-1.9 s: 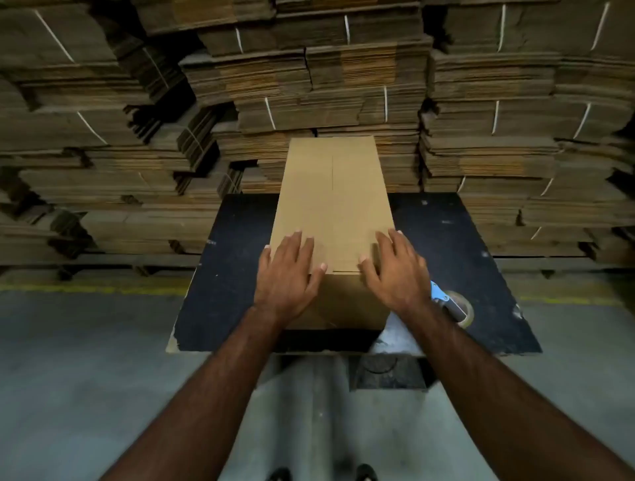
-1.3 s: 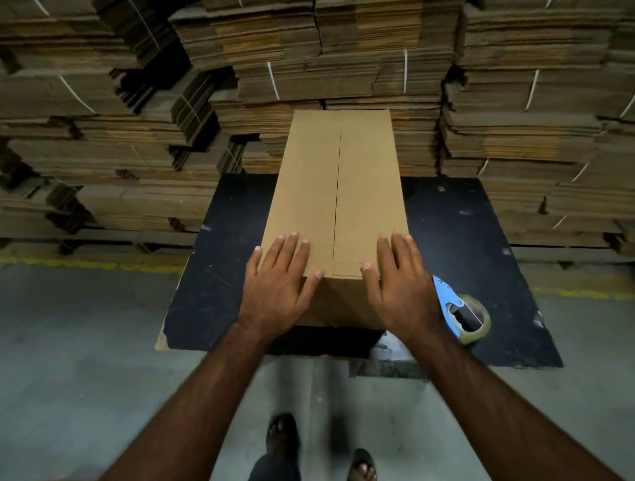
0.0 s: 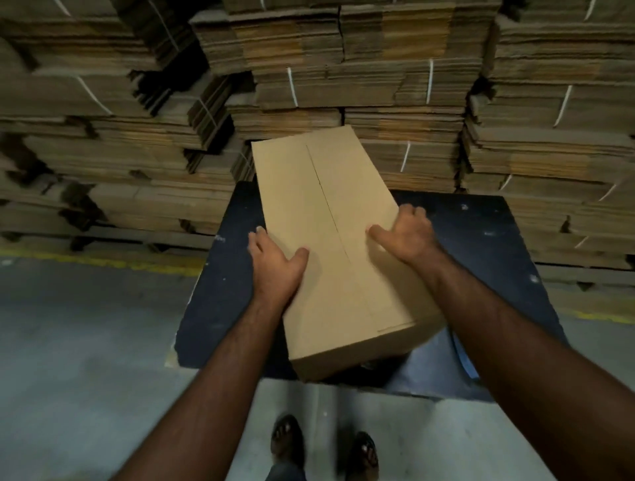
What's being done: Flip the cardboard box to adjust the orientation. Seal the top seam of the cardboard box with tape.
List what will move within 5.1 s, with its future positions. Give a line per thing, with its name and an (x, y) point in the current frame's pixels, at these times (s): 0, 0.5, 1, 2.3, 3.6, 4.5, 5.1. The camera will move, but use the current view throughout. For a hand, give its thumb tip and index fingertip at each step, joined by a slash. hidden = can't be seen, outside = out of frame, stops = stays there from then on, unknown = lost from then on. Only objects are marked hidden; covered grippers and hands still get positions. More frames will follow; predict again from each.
brown cardboard box: (339, 250) (333, 230) (353, 226) (353, 252) stops
blue tape dispenser with clear tape roll: (464, 357) (464, 357) (464, 357) (464, 357) (491, 344) (595, 187) (330, 192)
left hand: (308, 248)/(263, 229) (381, 274)/(360, 258) (271, 196)/(243, 176) (342, 228)/(324, 202) (435, 250)/(416, 220) (427, 218)/(412, 196) (264, 129)/(286, 153)
right hand: (370, 227)/(404, 210) (352, 179)/(360, 159) (332, 225)/(354, 203) (436, 240)/(459, 215) (470, 339)/(496, 323) (581, 182)/(552, 158) (340, 177)/(321, 162)

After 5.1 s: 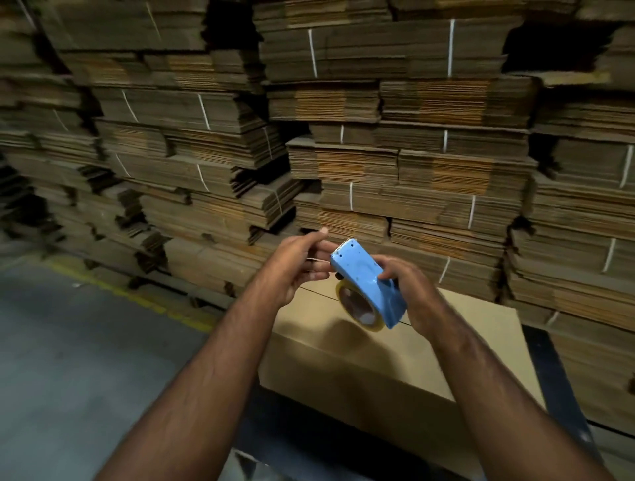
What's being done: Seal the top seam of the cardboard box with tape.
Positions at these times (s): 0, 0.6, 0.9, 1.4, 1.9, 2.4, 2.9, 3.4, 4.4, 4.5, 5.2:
blue tape dispenser with clear tape roll: (366, 288) (324, 263) (319, 258) (304, 249) (306, 271) (292, 268) (286, 264) (286, 266) (311, 275) (326, 278) (361, 294)
left hand: (326, 231)/(337, 250) (331, 215)/(333, 229) (329, 241)/(333, 238) (320, 253)/(322, 251) (276, 256)/(273, 258) (266, 270)/(267, 274) (278, 281)/(279, 286) (270, 285)/(255, 263) (311, 305)/(295, 266) (311, 305)/(295, 267) (318, 296)/(301, 271)
right hand: (376, 277)/(363, 262) (370, 265)/(348, 255) (368, 262)/(349, 252) (328, 288)/(347, 254) (327, 296)/(338, 266) (308, 289)/(319, 261) (304, 289)/(317, 266) (303, 291)/(315, 268) (312, 291)/(312, 266) (327, 293)/(326, 267) (338, 295)/(340, 276)

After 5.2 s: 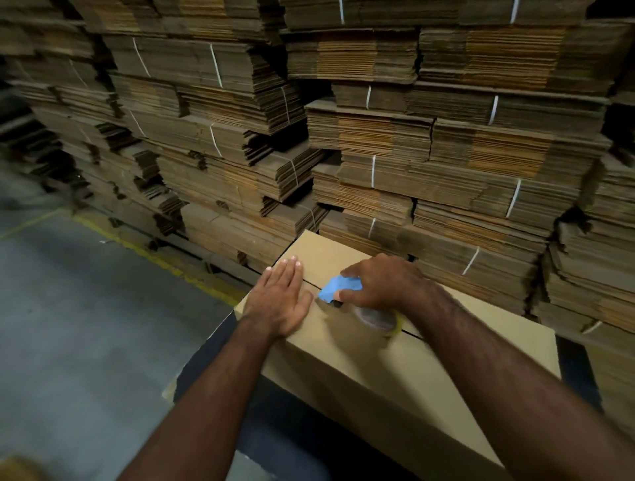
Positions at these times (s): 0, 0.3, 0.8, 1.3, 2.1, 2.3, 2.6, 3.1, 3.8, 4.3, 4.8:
brown cardboard box: (402, 352) (402, 352) (402, 352) (402, 352) (402, 352) (402, 352) (402, 352) (402, 352) (402, 352) (386, 341) (380, 337)
blue tape dispenser with clear tape roll: (357, 300) (388, 304) (420, 316) (431, 317) (427, 326) (422, 328) (426, 329) (411, 313) (410, 314) (444, 331) (437, 326)
left hand: (312, 292)/(299, 259) (309, 289)/(298, 256) (312, 291)/(300, 256) (317, 289)/(302, 255) (329, 294)/(311, 254) (339, 306)/(316, 258) (360, 315)/(344, 271) (342, 281)/(321, 251) (362, 294)/(353, 262) (366, 302)/(354, 265) (392, 336)/(380, 290)
right hand: (334, 294)/(341, 269) (373, 300)/(372, 273) (416, 324)/(396, 280) (423, 325)/(424, 277) (420, 335)/(419, 304) (416, 332)/(417, 306) (418, 332)/(421, 309) (403, 317)/(397, 283) (402, 315)/(395, 283) (434, 337)/(427, 305) (423, 330)/(421, 298)

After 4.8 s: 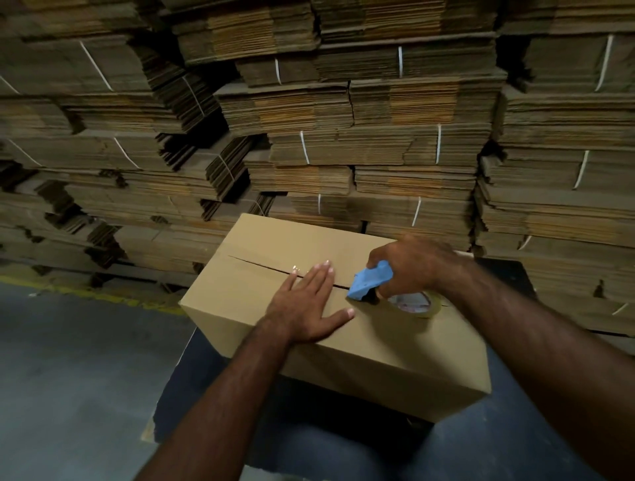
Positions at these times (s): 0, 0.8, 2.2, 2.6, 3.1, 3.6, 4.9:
brown cardboard box: (342, 312) (321, 315) (315, 298) stops
blue tape dispenser with clear tape roll: (388, 289) (403, 298) (420, 298) (428, 302) (423, 304) (470, 314) (527, 341)
left hand: (351, 310)/(331, 268) (348, 318)/(325, 272) (368, 336)/(343, 276) (397, 333)/(366, 275) (370, 303)/(335, 265) (398, 332)/(361, 275) (460, 350)/(434, 286)
right hand: (376, 296)/(369, 266) (396, 299)/(381, 269) (415, 303)/(401, 273) (409, 305)/(399, 273) (399, 299)/(389, 269) (449, 309)/(432, 273) (475, 333)/(469, 292)

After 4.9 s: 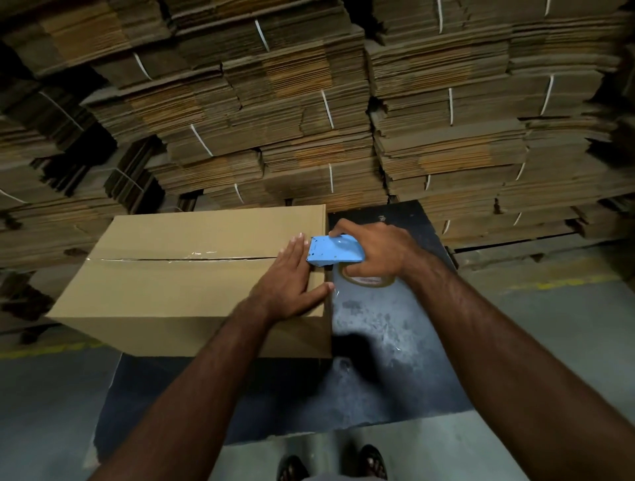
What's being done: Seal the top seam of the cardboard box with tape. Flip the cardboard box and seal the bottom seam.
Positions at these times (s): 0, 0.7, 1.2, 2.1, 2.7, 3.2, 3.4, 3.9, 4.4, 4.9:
brown cardboard box: (203, 280) (203, 280) (203, 280) (203, 280) (203, 280) (203, 280) (203, 280) (217, 278) (208, 278) (174, 278)
blue tape dispenser with clear tape roll: (347, 258) (381, 267) (370, 273) (375, 293) (404, 324) stops
left hand: (332, 285)/(309, 238) (330, 281)/(312, 241) (331, 283)/(330, 245) (332, 280)/(330, 244) (329, 262)/(331, 233) (319, 264)/(314, 239) (319, 264)/(315, 239) (277, 264)/(268, 239) (161, 255)/(139, 243) (76, 266)/(77, 266)
right hand: (344, 268)/(335, 234) (375, 276)/(369, 243) (361, 279)/(359, 250) (376, 295)/(383, 278) (355, 278)/(356, 263) (329, 221)/(324, 233) (328, 232)/(326, 237) (324, 241)/(338, 231) (319, 239)/(339, 215) (98, 248)/(110, 225)

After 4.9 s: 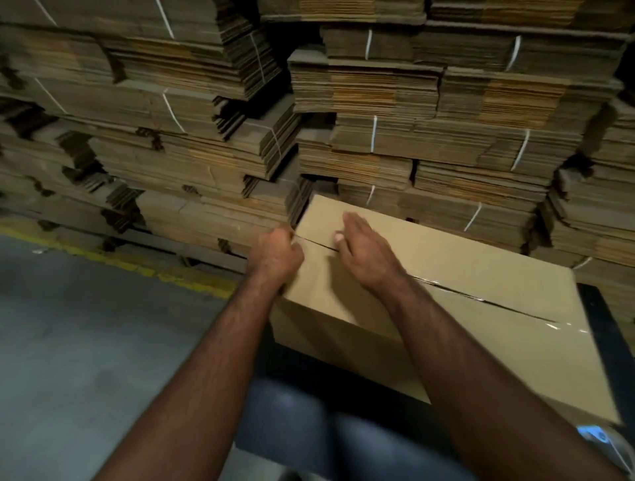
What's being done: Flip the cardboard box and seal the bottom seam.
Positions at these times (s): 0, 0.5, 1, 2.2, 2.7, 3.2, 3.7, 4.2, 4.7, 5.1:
brown cardboard box: (442, 312) (436, 315) (431, 301) (476, 339) (469, 336) (438, 350) stops
blue tape dispenser with clear tape roll: (605, 444) (605, 444) (605, 444) (605, 444) (584, 435) (578, 410) outside outside outside (496, 458)
left hand: (297, 240)/(290, 238) (308, 257)/(310, 258) (372, 326)/(341, 249) (450, 346)/(418, 301) (533, 463)/(483, 376) outside/(470, 383) (520, 455)/outside outside outside (442, 409)/(451, 432)
right hand: (340, 235)/(348, 212) (328, 247)/(336, 222) (452, 243)/(467, 245) (558, 369)/(567, 336) (571, 459)/(593, 436) (596, 450)/outside outside outside outside outside/(532, 449)

